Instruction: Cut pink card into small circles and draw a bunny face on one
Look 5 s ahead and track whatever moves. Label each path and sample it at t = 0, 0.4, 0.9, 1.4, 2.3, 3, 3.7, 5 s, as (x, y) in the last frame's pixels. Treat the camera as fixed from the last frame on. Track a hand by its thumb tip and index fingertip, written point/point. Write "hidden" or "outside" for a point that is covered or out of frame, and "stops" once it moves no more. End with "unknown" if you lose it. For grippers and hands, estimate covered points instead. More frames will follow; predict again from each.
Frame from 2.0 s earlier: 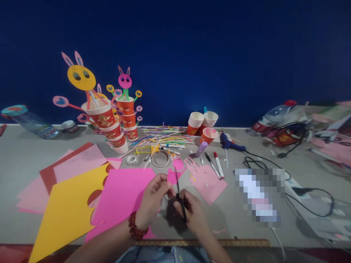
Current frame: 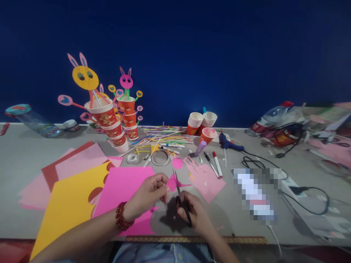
left hand: (172, 188)/(167, 188) (171, 188)/(167, 187) (170, 188)/(166, 187) (167, 189)/(165, 187) (166, 190)/(165, 186) (167, 192)/(166, 188) (167, 192)/(166, 189) (170, 181)/(165, 193)
right hand: (178, 209)/(183, 208) (179, 209)/(183, 210) (179, 208)/(183, 210) (178, 210)/(186, 209) (180, 213)/(186, 210) (180, 214)/(187, 210) (182, 213)/(190, 210) (179, 207)/(189, 206)

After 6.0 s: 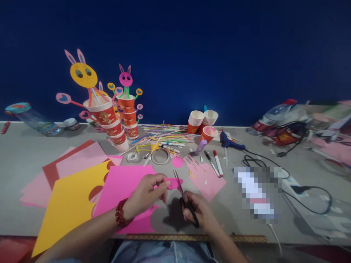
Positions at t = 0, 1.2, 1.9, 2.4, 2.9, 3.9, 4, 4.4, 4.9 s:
left hand: (169, 182)/(165, 196) (170, 181)/(165, 194) (170, 181)/(162, 193) (170, 182)/(161, 193) (170, 181)/(161, 191) (173, 181)/(160, 187) (173, 179)/(162, 186) (176, 183)/(174, 186) (176, 183)/(173, 189)

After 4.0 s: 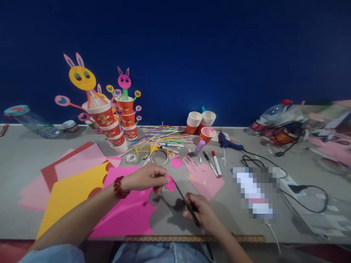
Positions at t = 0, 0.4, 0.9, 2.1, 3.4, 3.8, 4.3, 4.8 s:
left hand: (171, 180)/(160, 187) (174, 184)/(173, 186) (174, 184)/(171, 190) (176, 185)/(172, 192) (174, 186)/(168, 192) (174, 187)/(168, 191) (175, 181)/(171, 186) (175, 184)/(170, 190)
right hand: (183, 214)/(193, 209) (178, 208)/(190, 208) (182, 218)/(184, 214) (185, 215)/(186, 214) (183, 214)/(188, 212) (181, 214)/(189, 212) (178, 211)/(184, 212) (181, 215)/(184, 213)

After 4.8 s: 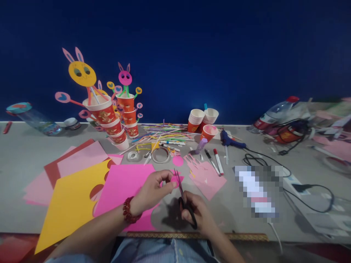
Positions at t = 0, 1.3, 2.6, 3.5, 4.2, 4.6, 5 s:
right hand: (183, 213)/(186, 211) (182, 210)/(188, 209) (184, 212)/(189, 208) (178, 208)/(184, 208) (182, 210)/(184, 209) stops

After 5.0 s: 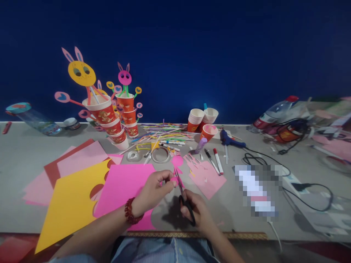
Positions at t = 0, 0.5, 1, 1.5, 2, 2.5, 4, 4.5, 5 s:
small pink card piece: (175, 180) (174, 180) (174, 179) (176, 181) (176, 181) (175, 180) (174, 182) (172, 180) (162, 168)
pink card offcut: hidden hidden hidden hidden hidden hidden (183, 175) (178, 180) (173, 184)
left hand: (177, 181)/(171, 188) (178, 182)/(171, 188) (177, 180)/(171, 186) (176, 179)/(173, 189) (176, 179)/(173, 188) (176, 180)/(170, 188) (174, 184)/(168, 188) (175, 182)/(168, 187) (164, 166)/(162, 173)
right hand: (181, 208)/(186, 209) (181, 208)/(187, 207) (178, 206)/(186, 207) (180, 210)/(185, 209) (183, 210)/(185, 210) (181, 208)/(186, 210) (180, 210)/(187, 209) (180, 205)/(187, 208) (188, 205)/(194, 204)

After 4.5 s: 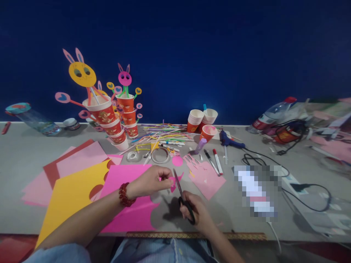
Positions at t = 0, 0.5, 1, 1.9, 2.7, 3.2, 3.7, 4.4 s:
black-handled scissors: (182, 197) (187, 197) (185, 205) (185, 209) (185, 209) (180, 206) (196, 198) (212, 199)
small pink card piece: (172, 180) (161, 168) (160, 167) (160, 171) (161, 170) (162, 171) (163, 173) (170, 180)
pink card offcut: (178, 180) (173, 184) (173, 184) (215, 125) (209, 129) stops
left hand: (174, 182)/(168, 187) (164, 167)/(161, 173) (162, 166)/(160, 173) (163, 168)/(160, 173) (163, 168)/(160, 173) (165, 172)/(161, 175) (166, 174)/(163, 176) (173, 183)/(171, 187)
right hand: (179, 205)/(187, 209) (187, 206)/(194, 205) (200, 214)/(194, 205) (223, 119)/(222, 119) (219, 137)/(217, 136) (188, 214)/(178, 204) (206, 202)/(196, 198) (173, 180)/(173, 184)

